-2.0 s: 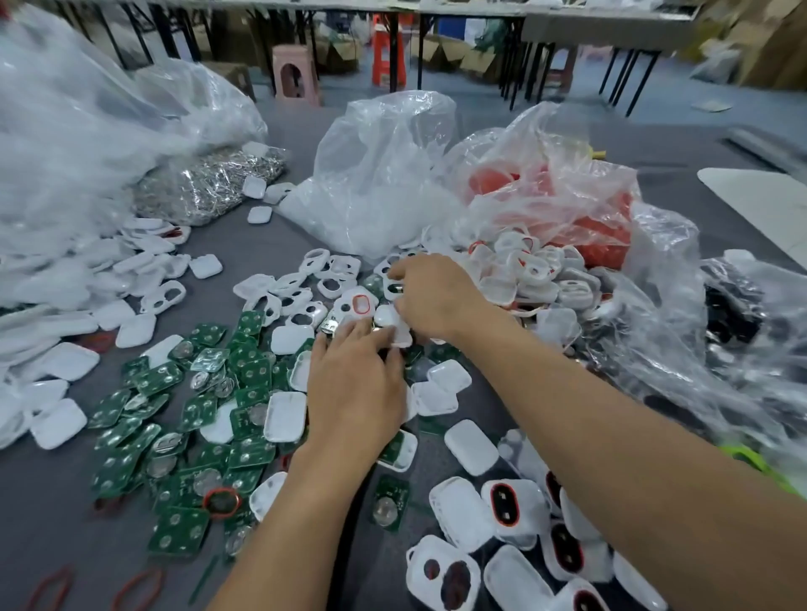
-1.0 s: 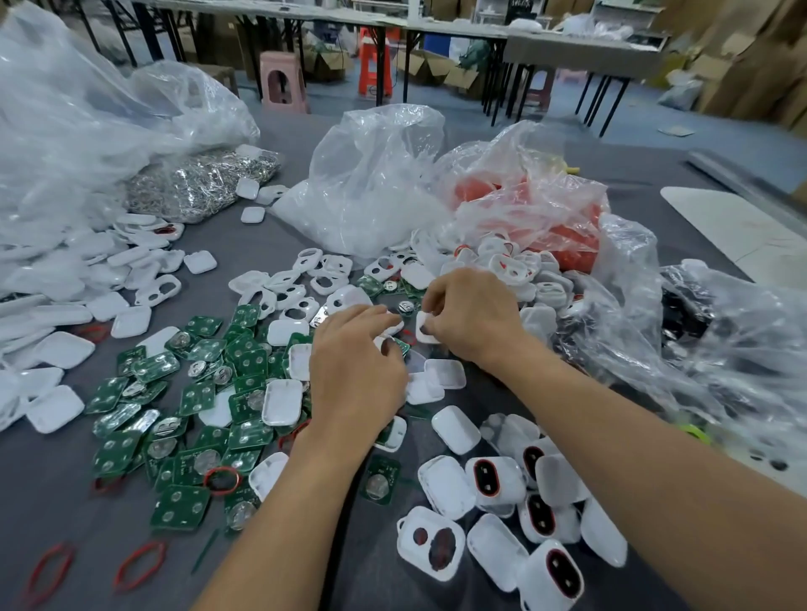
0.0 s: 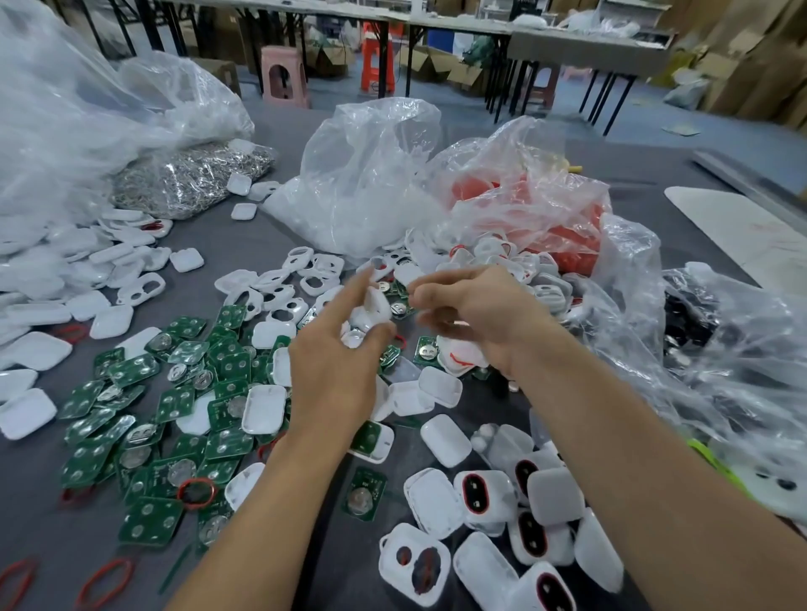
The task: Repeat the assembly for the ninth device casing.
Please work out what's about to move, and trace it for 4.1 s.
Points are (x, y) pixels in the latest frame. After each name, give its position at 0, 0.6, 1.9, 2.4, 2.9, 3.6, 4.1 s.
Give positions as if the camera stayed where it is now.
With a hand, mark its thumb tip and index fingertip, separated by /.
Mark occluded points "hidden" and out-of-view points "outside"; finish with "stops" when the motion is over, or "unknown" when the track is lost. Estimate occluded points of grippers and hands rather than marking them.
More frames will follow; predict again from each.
white casing front shell: (369, 310) (399, 315) (463, 383) (466, 382) (452, 385) (465, 381) (467, 391)
red oval trim ring: hidden hidden (478, 369) (474, 365) (460, 369) (476, 370) (476, 375)
left hand: (393, 323)/(380, 259) (384, 303)/(407, 281) (458, 365)/(479, 355) (463, 363)/(488, 362) (450, 361)/(473, 365) (457, 362)/(476, 355) (466, 366)/(481, 365)
right hand: (410, 306)/(406, 298) (440, 295)/(441, 300) (478, 376)/(486, 336) (471, 373)/(479, 345) (466, 377)/(459, 353) (477, 389)/(481, 361) (475, 372)/(468, 350)

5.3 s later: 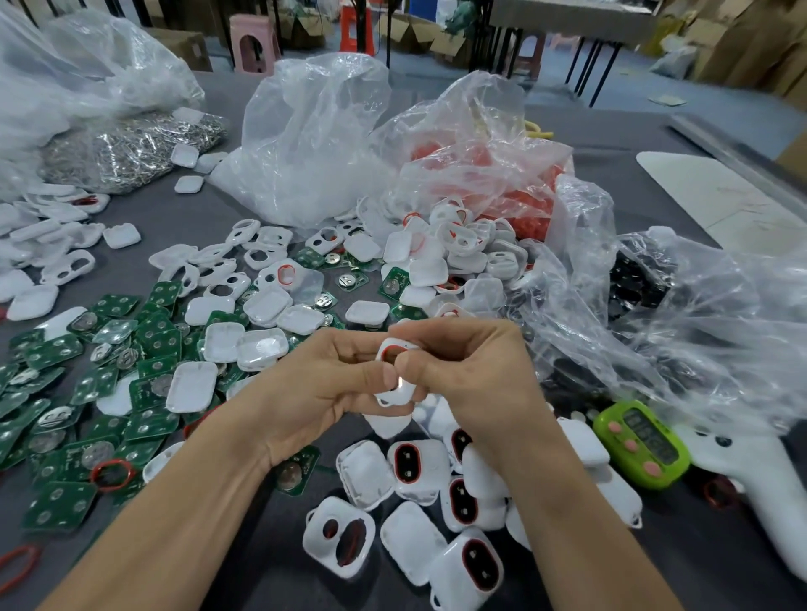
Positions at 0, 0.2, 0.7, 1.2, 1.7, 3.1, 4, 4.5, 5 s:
white casing front shell: (396, 372) (397, 370) (393, 331) (393, 332) (330, 298) (412, 355) (409, 336) (414, 342) (405, 343)
red oval trim ring: (395, 355) (394, 354) (397, 327) (395, 322) (329, 289) (417, 346) (407, 328) hidden hidden
black oval face insert: hidden hidden hidden hidden hidden (514, 285) (424, 320) (413, 333) (404, 343)
clear bag of black parts: (656, 309) (656, 309) (656, 309) (656, 309) (656, 309) (705, 314) (678, 297) stops
left hand: (405, 374)/(428, 347) (412, 375)/(439, 336) (396, 332)/(413, 305) (392, 326)/(414, 327) (344, 309)/(343, 303) (407, 341)/(420, 351) (411, 348)/(407, 323) (419, 354)/(428, 317) (400, 349)/(416, 323)
right hand: (399, 360)/(391, 334) (395, 355)/(391, 336) (417, 329)/(406, 313) (413, 321)/(406, 342) (464, 390)/(455, 388) (513, 286)/(524, 271) (434, 317)/(432, 311) (429, 320)/(425, 320) (406, 333)/(411, 333)

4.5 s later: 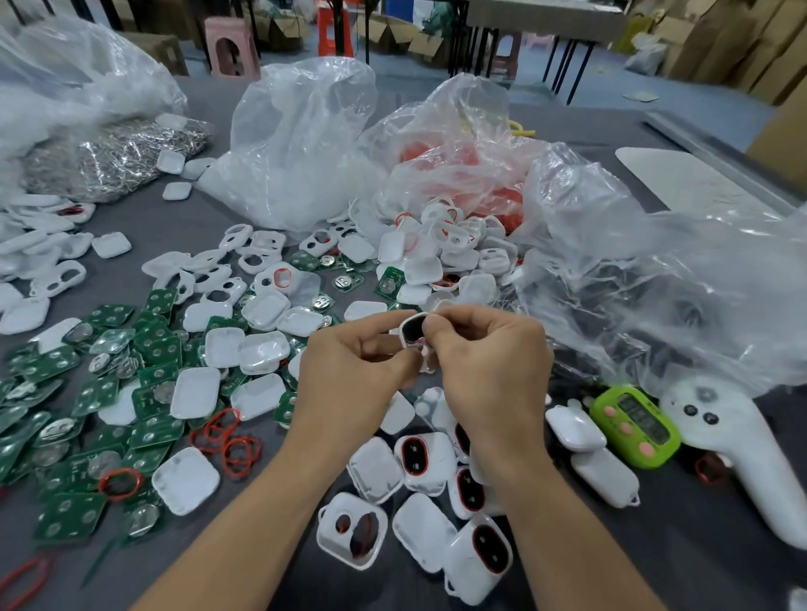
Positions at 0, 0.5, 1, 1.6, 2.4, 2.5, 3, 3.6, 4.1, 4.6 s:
white casing front shell: (415, 338) (407, 339) (404, 327) (417, 325) (406, 331) (392, 324) (384, 324) (400, 339) (409, 343) (424, 346)
red oval trim ring: hidden hidden hidden (421, 315) (398, 330) hidden hidden hidden hidden hidden
clear bag of black parts: (656, 283) (656, 283) (656, 283) (656, 283) (656, 283) (656, 283) (679, 256) (655, 273) stops
left hand: (421, 349)/(428, 313) (402, 345)/(417, 319) (412, 332)/(414, 307) (417, 328)/(403, 293) (418, 348)/(407, 300) (400, 337)/(394, 299) (380, 322)/(385, 304) (395, 335)/(406, 315) (406, 339)/(414, 316) (424, 357)/(435, 311)
right hand: (428, 316)/(425, 316) (407, 329)/(411, 330) (403, 325)/(394, 330) (433, 325)/(413, 321) (423, 329)/(402, 326) (408, 334)/(387, 325) (571, 237)/(564, 239) (501, 338)/(499, 337) (509, 319)/(494, 331) (447, 345)/(440, 344)

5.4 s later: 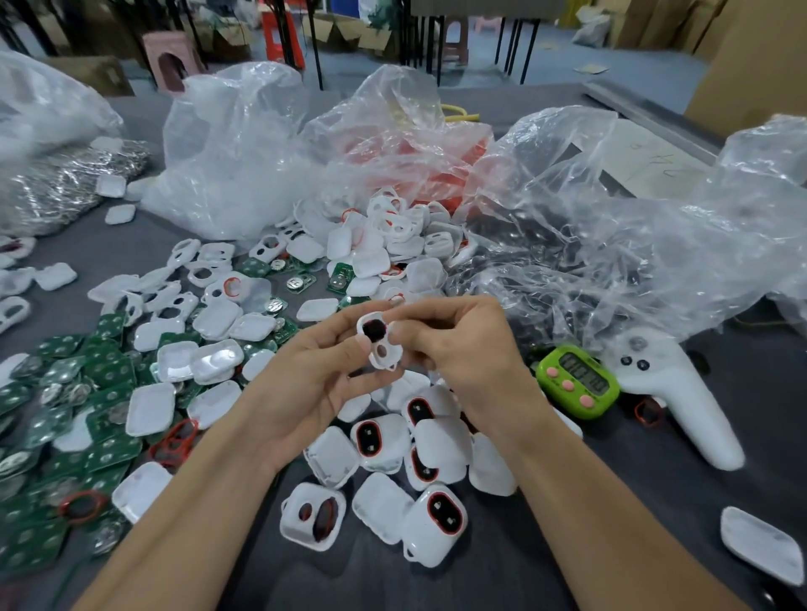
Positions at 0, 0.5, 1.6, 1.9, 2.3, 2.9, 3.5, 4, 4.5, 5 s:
white casing front shell: (380, 340) (376, 334) (378, 335) (280, 289) (173, 273) (270, 292) (310, 306) (308, 308) (307, 306) (332, 319)
black oval face insert: (375, 330) (370, 323) (374, 326) (272, 280) (162, 267) (261, 282) (306, 296) (302, 297) (300, 296) (328, 308)
translucent plastic insert: hidden hidden hidden hidden hidden (273, 290) (335, 279) (341, 271) (387, 300) (339, 330)
left hand: (374, 338)/(395, 309) (369, 330)/(390, 299) (372, 333)/(397, 302) (271, 286)/(294, 259) (159, 276)/(178, 242) (254, 281)/(290, 266) (296, 297)/(329, 275) (297, 302)/(332, 273) (301, 306)/(328, 270) (332, 327)/(343, 283)
right hand: (392, 332)/(384, 323) (391, 335)/(383, 331) (372, 348)/(353, 318) (361, 259)/(345, 257) (263, 291)/(270, 294) (293, 298)/(270, 278) (343, 292)/(343, 272) (358, 271)/(331, 236) (395, 317)/(359, 322) (335, 317)/(336, 315)

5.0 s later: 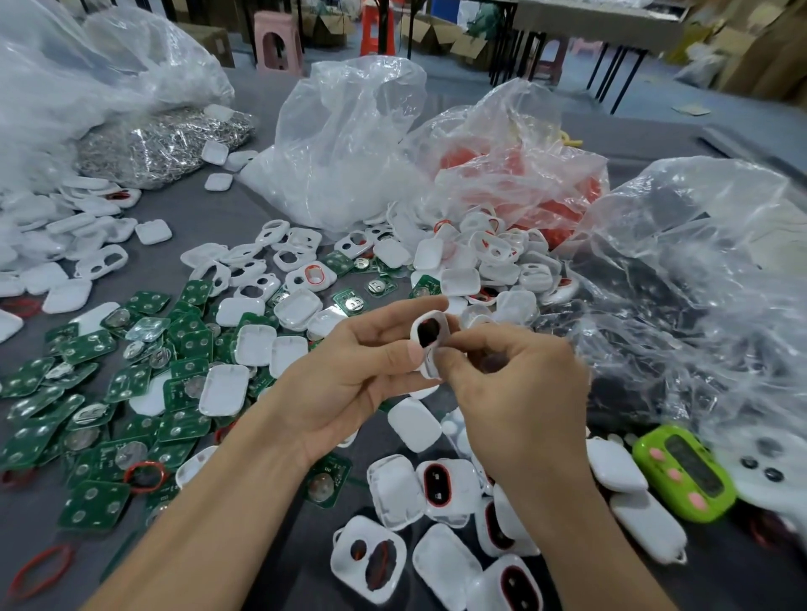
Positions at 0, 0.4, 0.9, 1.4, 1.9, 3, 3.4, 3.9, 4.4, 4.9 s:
white casing front shell: (430, 344) (430, 344) (421, 331) (434, 349) (431, 351) (424, 342) (422, 341) (410, 350) (411, 371) (416, 373)
black oval face insert: (429, 331) (428, 331) (417, 318) (425, 333) (424, 334) (417, 329) (415, 327) (413, 336) (418, 357) (415, 359)
translucent plastic insert: (436, 358) (440, 354) (490, 326) (434, 347) (431, 348) (423, 341) (422, 340) (410, 347) (413, 369) (416, 370)
green circuit board with battery: (349, 302) (349, 302) (349, 302) (349, 302) (349, 302) (349, 302) (349, 302) (349, 302) (348, 297) (423, 279)
left hand: (430, 353)/(449, 307) (436, 352)/(453, 304) (421, 335)/(447, 299) (424, 339)/(455, 312) (423, 342)/(456, 318) (411, 335)/(445, 306) (413, 333)/(445, 303) (416, 342)/(436, 327) (413, 364)/(437, 349) (410, 355)/(441, 346)
right hand: (434, 342)/(437, 341) (435, 345)/(444, 342) (492, 317)/(510, 305) (415, 326)/(443, 332) (431, 325)/(443, 275) (435, 360)/(419, 314) (439, 367)/(420, 307) (462, 304)/(437, 266) (360, 300)/(338, 283) (444, 289)/(450, 275)

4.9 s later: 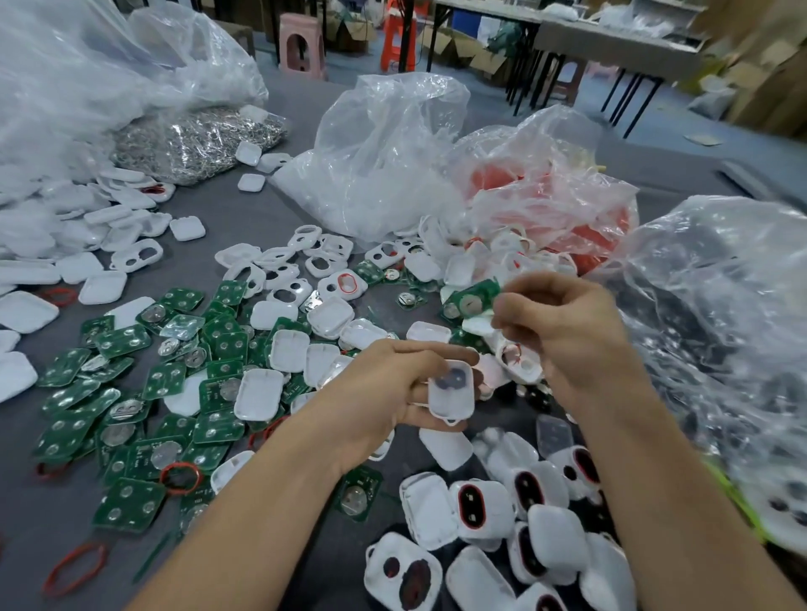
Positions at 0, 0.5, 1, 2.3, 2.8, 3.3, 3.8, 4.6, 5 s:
white casing front shell: (451, 392) (461, 409) (462, 410) (385, 325) (432, 365) (424, 362) (404, 341) (347, 310) (356, 316)
black oval face insert: (451, 378) (460, 393) hidden (384, 314) (434, 353) (426, 351) (406, 331) (347, 300) (356, 305)
translucent plastic insert: (451, 389) (458, 406) hidden (385, 323) (432, 362) (425, 360) (404, 339) (347, 308) (356, 313)
green circuit board with battery: (470, 301) (486, 411) (469, 412) stops
green circuit board with battery: (458, 308) (458, 308) (458, 308) (453, 306) (521, 360) hidden hidden (425, 352) (425, 352)
green circuit board: hidden hidden hidden (361, 432) (361, 432) (361, 432) (361, 432) (348, 425) (366, 400)
left hand: (445, 374)/(479, 367) (451, 391)/(486, 383) (451, 385)/(479, 381) (366, 313)/(395, 299) (420, 347)/(447, 340) (410, 346)/(437, 338) (391, 329)/(416, 318) (329, 304)/(353, 288) (338, 309)/(362, 294)
right hand: (484, 311)/(496, 298) (496, 388)/(491, 387) (482, 385)/(470, 381) (456, 298)/(452, 288) (540, 350)/(537, 352) (534, 410)/(510, 400) (541, 425)/(514, 408) (354, 440)/(358, 439) (354, 424)/(358, 402)

